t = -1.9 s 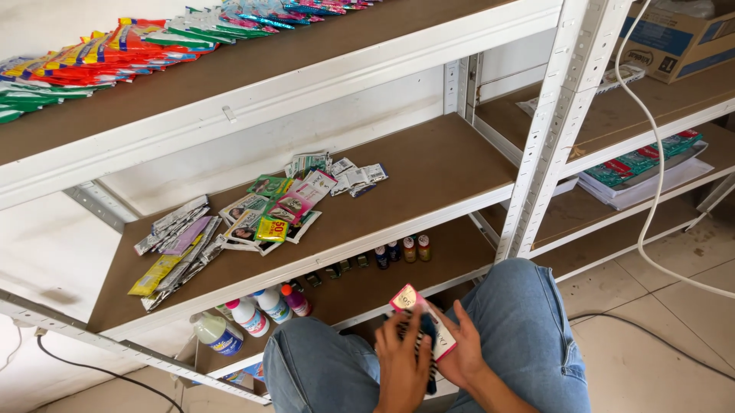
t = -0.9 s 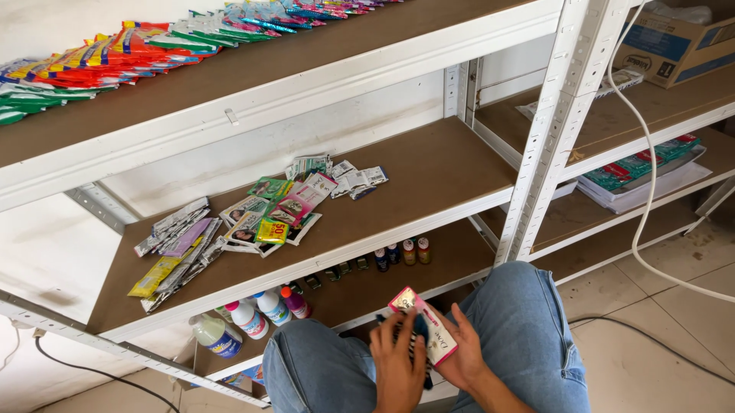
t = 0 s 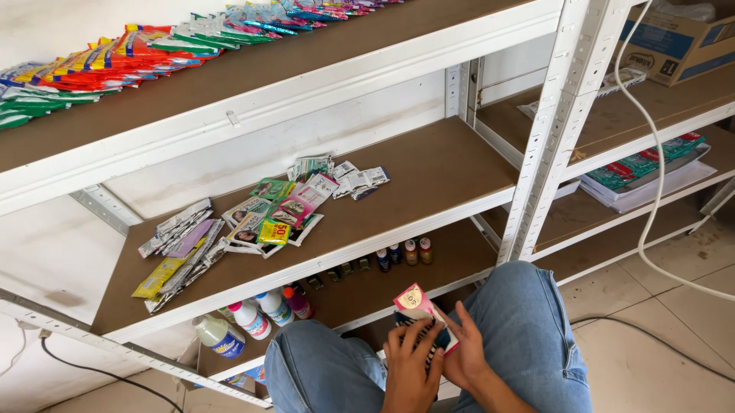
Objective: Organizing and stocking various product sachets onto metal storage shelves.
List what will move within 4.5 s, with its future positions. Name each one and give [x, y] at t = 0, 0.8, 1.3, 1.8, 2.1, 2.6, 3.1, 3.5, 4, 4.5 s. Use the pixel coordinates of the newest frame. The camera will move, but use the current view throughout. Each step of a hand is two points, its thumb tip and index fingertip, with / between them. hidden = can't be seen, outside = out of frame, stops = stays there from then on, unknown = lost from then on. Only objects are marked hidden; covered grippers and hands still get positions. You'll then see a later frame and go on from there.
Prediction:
dark blue striped cloth: [425, 337] [417, 331] [428, 336] [427, 342] [429, 342] [411, 331] [422, 332] [419, 332] [406, 331] [394, 324]
left hand: [438, 352]/[437, 324] [433, 347]/[431, 317] [441, 360]/[447, 329] [437, 366]/[448, 338] [438, 367]/[450, 339] [429, 359]/[438, 333] [438, 355]/[443, 322] [436, 356]/[443, 325] [422, 351]/[425, 320] [416, 344]/[418, 315]
right hand: [459, 306]/[424, 307] [455, 307]/[421, 306] [464, 300]/[420, 306] [470, 296]/[422, 294] [471, 297]/[425, 296] [479, 295]/[428, 293] [463, 302]/[418, 301] [468, 300]/[423, 301] [469, 299]/[422, 301] [461, 302]/[415, 303]

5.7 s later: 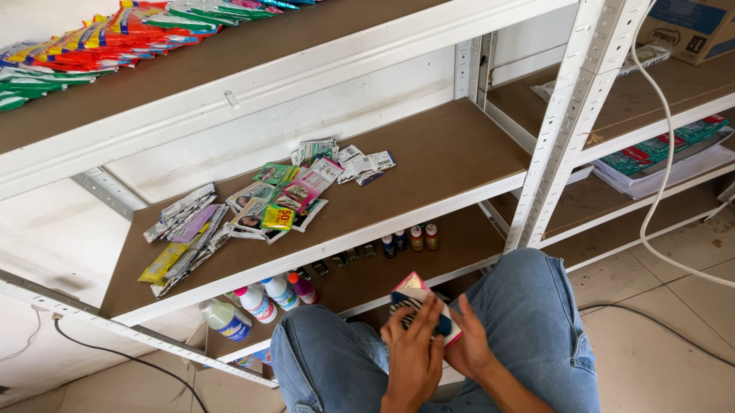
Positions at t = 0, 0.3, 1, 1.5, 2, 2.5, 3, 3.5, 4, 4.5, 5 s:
pink and white Dove sachet: [428, 302] [428, 311] [406, 308] [405, 309] [440, 325] [436, 308] [425, 294] [431, 308] [428, 304] [430, 310] [430, 312]
dark blue striped cloth: [416, 314] [409, 316] [403, 320] [407, 339] [414, 348] [434, 334] [430, 330] [422, 328] stops
left hand: [436, 336]/[434, 300] [430, 328]/[425, 291] [405, 319]/[396, 300] [401, 311]/[408, 313] [402, 316]/[405, 326] [447, 328]/[438, 305] [436, 319]/[425, 291] [432, 318]/[426, 293] [432, 315]/[427, 293] [430, 316]/[426, 301] [421, 312]/[412, 289]
right hand: [463, 297]/[422, 299] [458, 307]/[423, 302] [423, 324]/[411, 297] [417, 317]/[415, 288] [441, 292]/[420, 283] [449, 290]/[412, 291] [445, 288]/[413, 292] [455, 285]/[423, 277] [455, 289]/[419, 288] [453, 290]/[420, 287] [449, 293]/[418, 287]

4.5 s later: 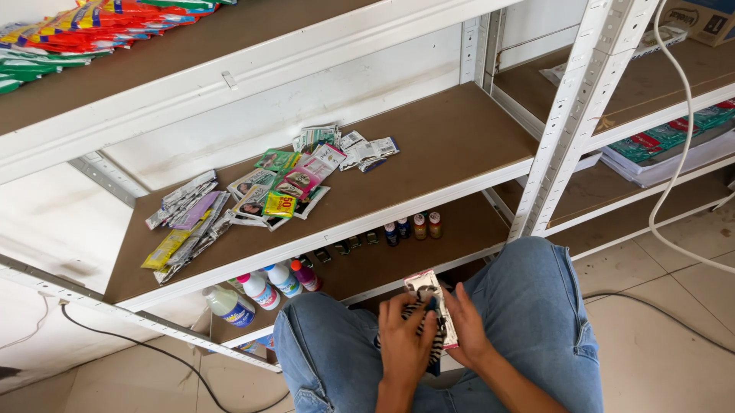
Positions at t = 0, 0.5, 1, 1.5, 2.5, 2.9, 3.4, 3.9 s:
pink and white Dove sachet: [433, 306] [433, 309] [433, 310] [431, 312] [425, 325] [439, 291] stops
dark blue striped cloth: [424, 328] [420, 325] [419, 324] [419, 325] [408, 321] [447, 338] [442, 343] [437, 345]
left hand: [433, 314]/[428, 298] [423, 310]/[414, 287] [425, 308]/[412, 295] [418, 308]/[411, 296] [406, 300]/[398, 286] [452, 327]/[453, 301] [442, 321]/[445, 300] [437, 319]/[441, 302]
right hand: [456, 287]/[423, 284] [452, 291]/[421, 284] [447, 294]/[418, 287] [449, 290]/[417, 284] [442, 294]/[407, 292] [478, 280]/[436, 289] [475, 279]/[434, 277] [482, 277]/[436, 274]

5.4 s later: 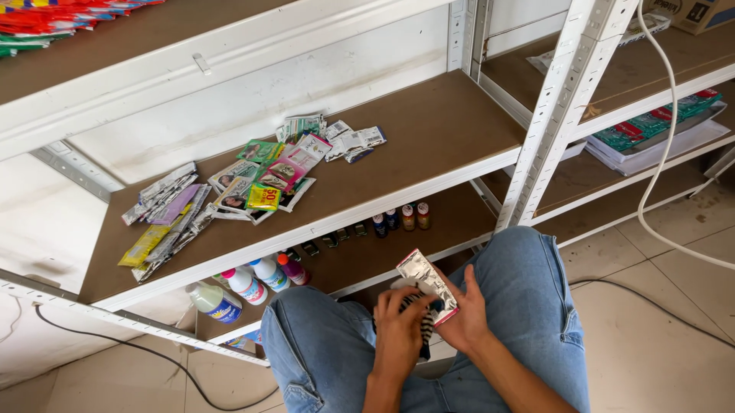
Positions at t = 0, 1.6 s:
pink and white Dove sachet: [428, 287] [437, 300]
left hand: [424, 317]/[438, 299] [414, 310]/[415, 302]
right hand: [472, 266]/[423, 265] [448, 294]/[448, 278]

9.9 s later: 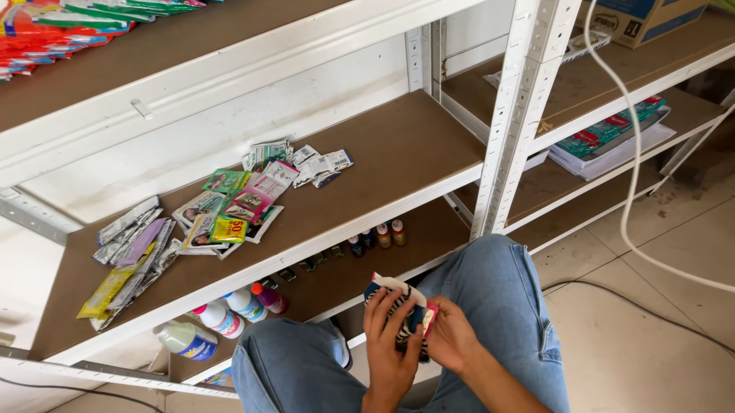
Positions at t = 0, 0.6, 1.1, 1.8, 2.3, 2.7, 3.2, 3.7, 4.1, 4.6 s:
pink and white Dove sachet: [408, 298] [424, 299] [426, 305] [428, 302] [428, 301] [424, 301] [419, 303] [423, 300] [434, 298] [437, 297]
dark blue striped cloth: [403, 318] [425, 329] [421, 325] [418, 323] [413, 321] [411, 321] [410, 324] [422, 329] [412, 341] [383, 344]
left hand: [420, 327]/[415, 302] [431, 345]/[443, 316] [425, 339]/[440, 310] [428, 348]/[451, 327] [421, 347]/[444, 329] [419, 342]/[436, 314] [420, 341]/[433, 306] [425, 340]/[440, 305] [411, 342]/[430, 313] [353, 310]/[378, 306]
right hand: [432, 299]/[410, 297] [458, 275]/[407, 275] [468, 281]/[409, 278] [473, 275]/[417, 267] [475, 277]/[423, 264] [464, 278]/[408, 275] [459, 277]/[405, 275] [459, 275]/[411, 270] [471, 270]/[422, 263] [478, 270]/[426, 263]

